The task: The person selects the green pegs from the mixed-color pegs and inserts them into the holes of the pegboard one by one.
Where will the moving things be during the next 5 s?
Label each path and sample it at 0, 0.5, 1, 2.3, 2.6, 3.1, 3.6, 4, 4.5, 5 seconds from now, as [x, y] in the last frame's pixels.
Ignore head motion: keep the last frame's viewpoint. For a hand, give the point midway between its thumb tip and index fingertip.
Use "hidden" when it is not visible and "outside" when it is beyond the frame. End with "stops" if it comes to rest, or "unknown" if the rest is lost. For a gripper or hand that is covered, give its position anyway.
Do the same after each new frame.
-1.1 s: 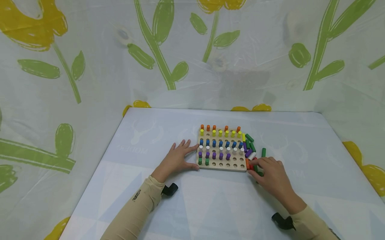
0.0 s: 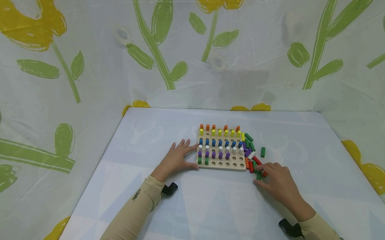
green wooden peg: [259, 175] [259, 174] [260, 175] [261, 175] [259, 173] [253, 172] [247, 170] [242, 168] [236, 166] [230, 166]
right hand: [255, 177] [255, 174] [260, 171] [260, 175] [258, 174] [251, 172] [245, 170] [240, 169] [233, 169] [228, 167]

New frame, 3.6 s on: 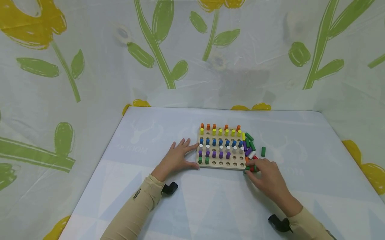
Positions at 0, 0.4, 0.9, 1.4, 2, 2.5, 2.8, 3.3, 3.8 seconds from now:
green wooden peg: [247, 169] [243, 167] [236, 166] [230, 165] [225, 164] [221, 162] [220, 162] [216, 160] [215, 160]
right hand: [245, 170] [241, 169] [234, 168] [228, 167] [222, 166] [218, 164] [217, 163] [214, 162] [212, 162]

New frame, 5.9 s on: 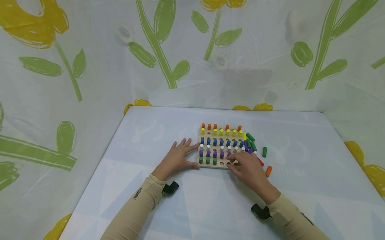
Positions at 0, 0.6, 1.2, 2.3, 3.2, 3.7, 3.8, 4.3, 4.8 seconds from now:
right hand: [227, 165] [232, 164] [239, 164] [252, 166] [254, 164] [257, 163] [257, 162] [257, 163] [257, 167]

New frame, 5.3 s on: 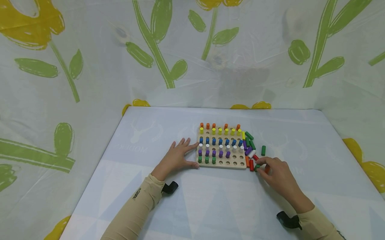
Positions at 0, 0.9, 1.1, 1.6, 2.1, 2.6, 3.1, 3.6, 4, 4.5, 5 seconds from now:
green wooden peg: [257, 167] [256, 164] [253, 163] [248, 162] [244, 161] [240, 161] [236, 161] [234, 162] [231, 162] [226, 162] [223, 160]
right hand: [257, 168] [254, 166] [252, 165] [246, 164] [242, 164] [238, 164] [235, 164] [232, 164] [229, 163] [225, 163] [222, 162]

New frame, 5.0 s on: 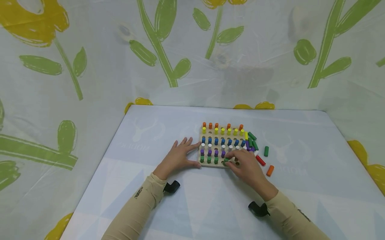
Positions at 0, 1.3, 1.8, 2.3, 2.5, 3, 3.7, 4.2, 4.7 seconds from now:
right hand: [224, 162] [227, 163] [232, 163] [237, 163] [239, 162] [244, 161] [255, 158] [262, 156] [265, 154]

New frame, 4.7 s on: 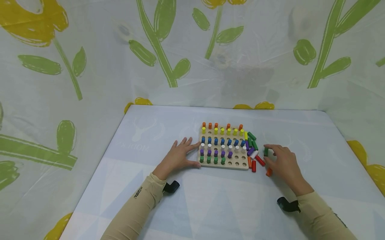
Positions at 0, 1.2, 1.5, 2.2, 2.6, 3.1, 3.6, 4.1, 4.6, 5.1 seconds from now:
green wooden peg: [266, 151] [265, 153] [267, 152] [267, 152] [267, 152] [267, 152] [266, 153] [266, 152] [262, 153] [259, 155]

